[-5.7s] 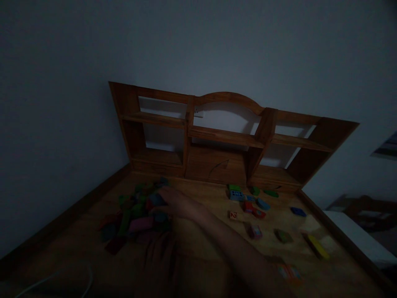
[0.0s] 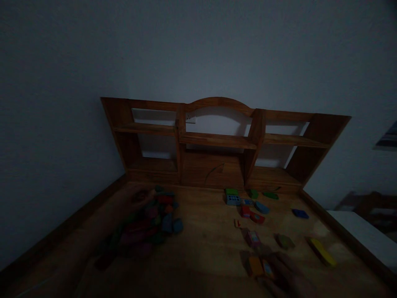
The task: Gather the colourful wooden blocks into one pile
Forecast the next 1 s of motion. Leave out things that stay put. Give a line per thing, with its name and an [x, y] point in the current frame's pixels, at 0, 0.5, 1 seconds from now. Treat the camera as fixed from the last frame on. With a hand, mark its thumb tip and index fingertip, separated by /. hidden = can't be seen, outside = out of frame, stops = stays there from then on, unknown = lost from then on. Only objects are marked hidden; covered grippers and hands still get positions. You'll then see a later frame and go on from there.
plain orange block: [256, 266] [244, 257] [227, 251]
orange block with printed picture: [268, 268] [255, 262] [239, 256]
right hand: [266, 277]/[260, 257] [252, 267]/[247, 246] [238, 264]/[232, 248]

